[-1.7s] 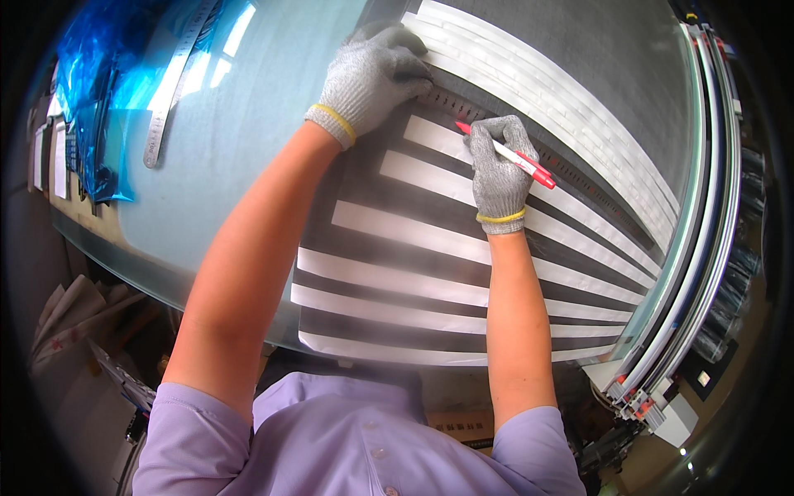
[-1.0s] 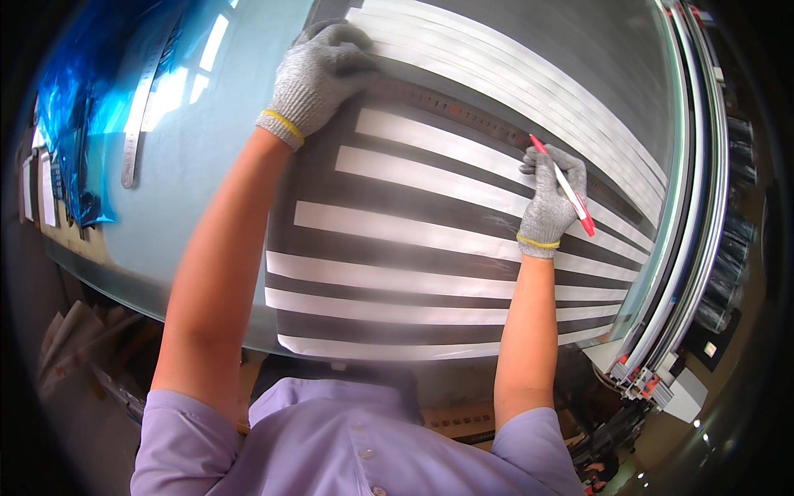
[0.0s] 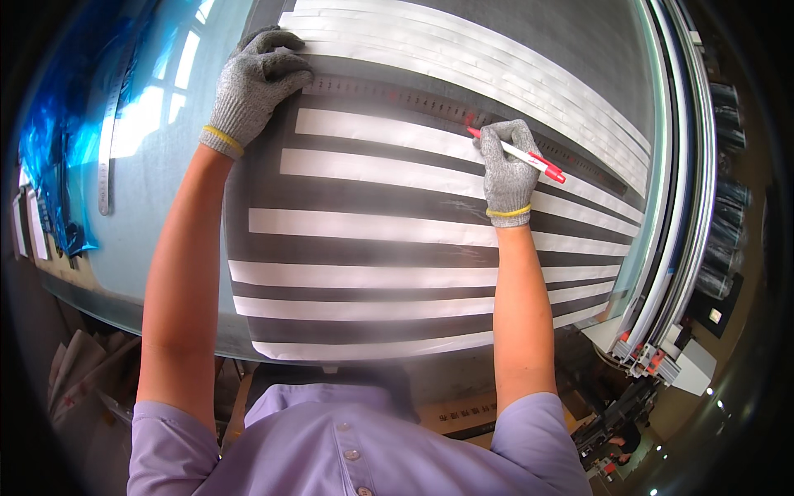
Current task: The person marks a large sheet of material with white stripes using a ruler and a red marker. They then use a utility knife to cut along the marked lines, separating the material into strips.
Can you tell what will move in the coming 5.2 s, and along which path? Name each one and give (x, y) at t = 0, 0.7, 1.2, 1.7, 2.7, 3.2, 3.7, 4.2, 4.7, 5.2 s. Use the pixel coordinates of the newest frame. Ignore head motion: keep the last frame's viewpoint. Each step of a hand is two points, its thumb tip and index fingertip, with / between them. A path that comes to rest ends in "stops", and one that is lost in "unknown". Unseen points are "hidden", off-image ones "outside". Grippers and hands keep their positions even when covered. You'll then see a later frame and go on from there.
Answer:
red and white marker pen: (516, 153) (526, 154) (512, 139) (505, 137) (507, 166) (463, 188) (390, 163) (392, 161) (442, 165) (430, 190)
long steel ruler: (470, 117) (476, 117) (479, 119) (474, 119) (472, 153) (462, 153) (459, 157) (458, 156) (462, 160) (419, 188)
left hand: (300, 72)/(300, 66) (301, 74)/(300, 66) (306, 72)/(305, 61) (299, 79)/(300, 71) (295, 112)/(296, 106) (296, 113)/(297, 106) (298, 115)/(297, 106) (296, 115)/(297, 106) (297, 114)/(296, 103) (262, 167)/(261, 158)
right hand: (482, 129)/(486, 136) (495, 128)/(497, 132) (488, 118)/(505, 105) (485, 118)/(497, 107) (487, 140)/(496, 130) (442, 151)/(444, 123) (352, 145)/(356, 145) (354, 146)/(358, 148) (416, 123)/(421, 116) (398, 163)/(409, 158)

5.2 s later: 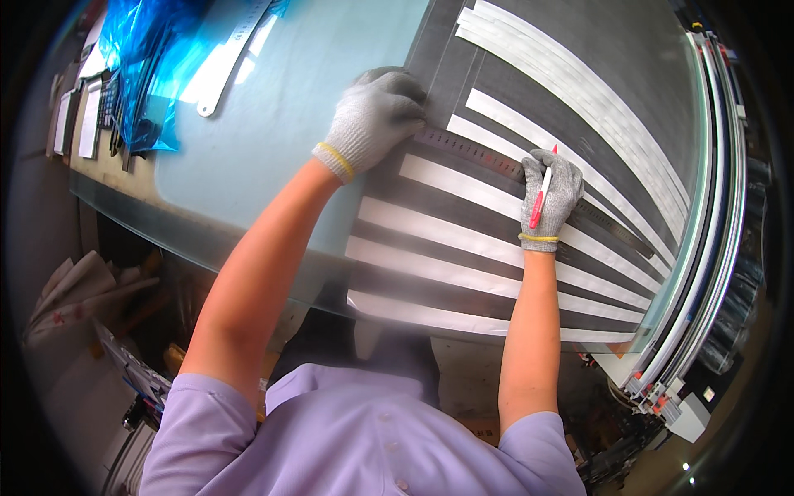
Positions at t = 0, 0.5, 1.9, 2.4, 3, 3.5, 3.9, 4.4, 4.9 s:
red and white marker pen: (545, 187) (544, 187) (491, 188) (493, 186) (508, 216) (499, 225) (499, 226) (500, 224) (453, 235)
long steel ruler: (545, 181) (541, 181) (538, 186) (540, 185) (512, 207) (501, 217) stops
left hand: (416, 123)/(415, 115) (418, 121)/(413, 114) (417, 122)/(416, 115) (417, 122)/(416, 115) (387, 161)/(384, 154) (379, 166)/(376, 160) stops
right hand: (523, 159)/(534, 157) (522, 158)/(534, 154) (461, 165)/(468, 165) (461, 165)/(467, 167) (488, 192)/(500, 183) (478, 199)/(493, 188) (478, 200)/(493, 188) (481, 198)/(500, 183) (423, 208)/(429, 206)

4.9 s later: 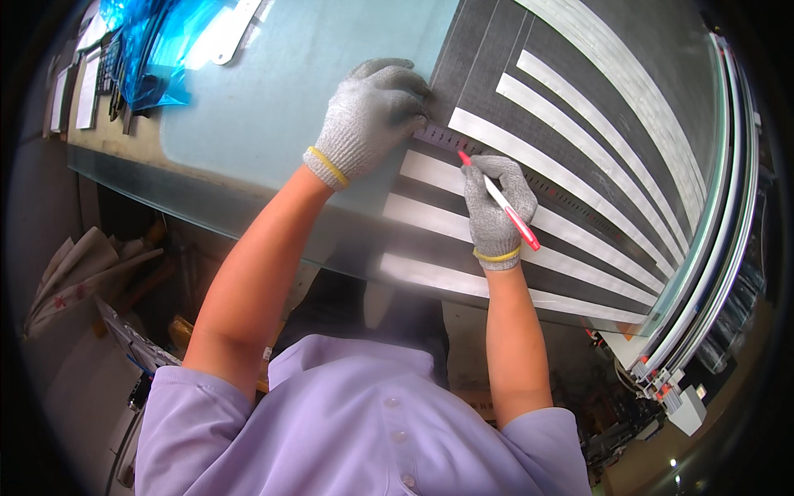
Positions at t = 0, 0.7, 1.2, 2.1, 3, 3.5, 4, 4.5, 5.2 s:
red and white marker pen: (499, 198) (494, 199) (550, 214) (537, 229) (476, 234) (476, 232) (534, 250) (526, 268) (494, 308)
long steel ruler: (546, 186) (543, 186) (542, 187) (529, 219) (527, 225) (529, 226) (531, 241) (519, 264) (515, 267)
left hand: (419, 117)/(419, 112) (416, 118)/(417, 111) (419, 119)/(418, 111) (403, 158)/(400, 149) (403, 158)/(403, 149) (402, 159)/(401, 149) (398, 190)/(396, 183) (393, 211)/(391, 205) (394, 211)/(392, 203)
right hand: (468, 168)/(475, 165) (462, 170)/(468, 171) (545, 167)/(551, 162) (520, 198)/(539, 188) (447, 206)/(453, 208) (447, 205)/(452, 208) (514, 221)/(535, 216) (511, 239)/(529, 234) (486, 276)/(499, 248)

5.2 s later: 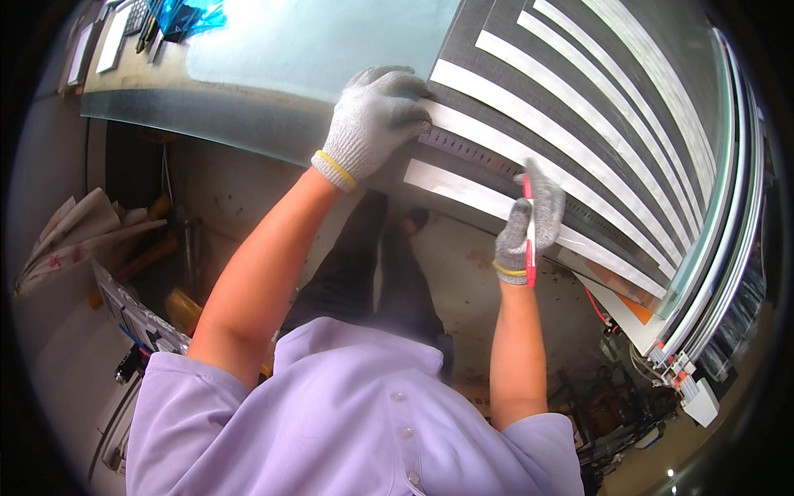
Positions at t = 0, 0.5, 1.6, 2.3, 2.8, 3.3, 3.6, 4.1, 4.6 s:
red and white marker pen: (530, 228) (491, 204) (491, 200) (561, 216) (744, 326) (712, 273) (692, 260) (696, 230) (694, 217)
long steel ruler: (547, 186) (545, 188) (549, 190) (566, 208) (711, 266) (643, 192) (636, 185) (667, 162) (677, 153)
left hand: (421, 125)/(419, 117) (420, 125)/(420, 118) (417, 125)/(417, 118) (418, 133)/(417, 128) (636, 253)/(674, 208) (615, 180)/(633, 166) (643, 186)/(656, 168) (681, 184)/(685, 182) (676, 166)/(677, 157)
right hand: (520, 188)/(530, 162) (465, 172)/(472, 170) (465, 169)/(470, 172) (548, 200)/(565, 183) (758, 291)/(757, 281) (712, 250)/(713, 245) (688, 242)/(687, 239) (695, 220)/(696, 216) (693, 207)/(695, 204)

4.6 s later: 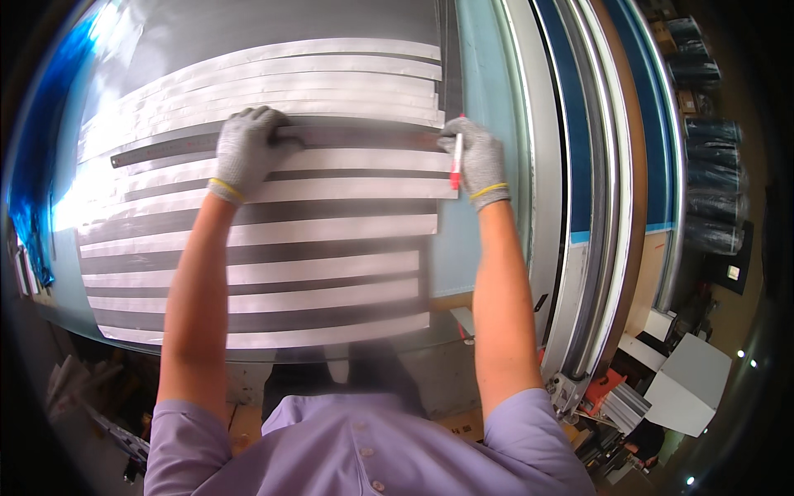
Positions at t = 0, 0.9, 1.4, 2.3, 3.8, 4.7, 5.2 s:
red and white marker pen: (458, 153) (484, 139) (477, 139) (476, 143) (477, 151) (406, 157) (378, 150)
long steel ruler: (273, 130) (293, 125) (300, 125) (304, 123) (296, 125) (294, 123) (285, 121)
left hand: (295, 141)/(285, 131) (300, 115)/(293, 112) (304, 120)/(289, 114) (308, 120)/(288, 114) (317, 121)/(294, 116) (320, 119)/(297, 115) (323, 119)/(306, 117)
right hand: (440, 142)/(443, 133) (459, 129)/(461, 123) (459, 129)/(460, 123) (458, 130)/(460, 123) (448, 139)/(452, 143) (371, 143)/(375, 138) (345, 140)/(350, 138)

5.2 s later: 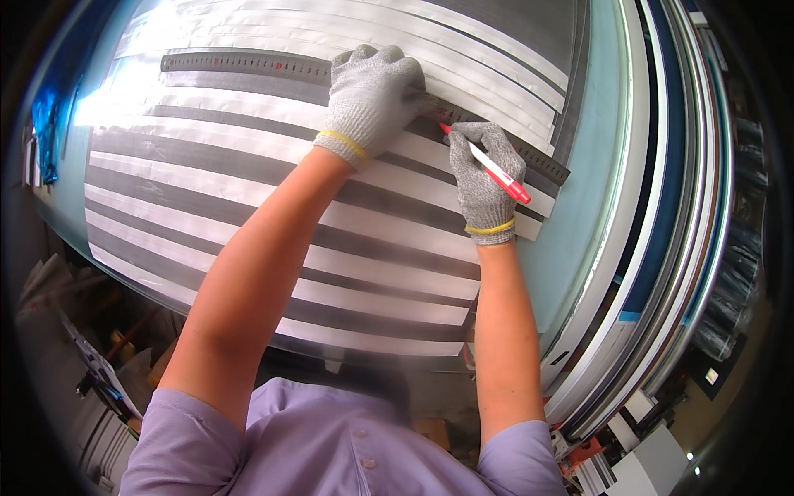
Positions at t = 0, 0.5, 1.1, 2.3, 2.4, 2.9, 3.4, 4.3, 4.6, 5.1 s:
red and white marker pen: (485, 161) (485, 160) (489, 162) (562, 221) (561, 220) (563, 220) (567, 248) (553, 235) stops
long steel ruler: (385, 84) (384, 85) (385, 87) (387, 137) (386, 137) (391, 137) (387, 135) (386, 135) (385, 134) (379, 155)
left hand: (429, 100)/(410, 90) (420, 98)/(411, 87) (428, 99)/(409, 87) (392, 128)/(373, 118) (390, 127)/(372, 116) (387, 125)/(371, 116) (391, 126)/(373, 117) (389, 125)/(374, 116) (389, 124)/(372, 116) (377, 142)/(357, 135)
right hand: (452, 135)/(459, 135) (453, 133)/(459, 135) (458, 134)/(464, 135) (541, 199)/(548, 198) (541, 197)/(548, 197) (541, 197)/(548, 197) (565, 220)/(565, 205) (532, 210)/(535, 215) (535, 207)/(534, 209) (526, 213)/(534, 211)

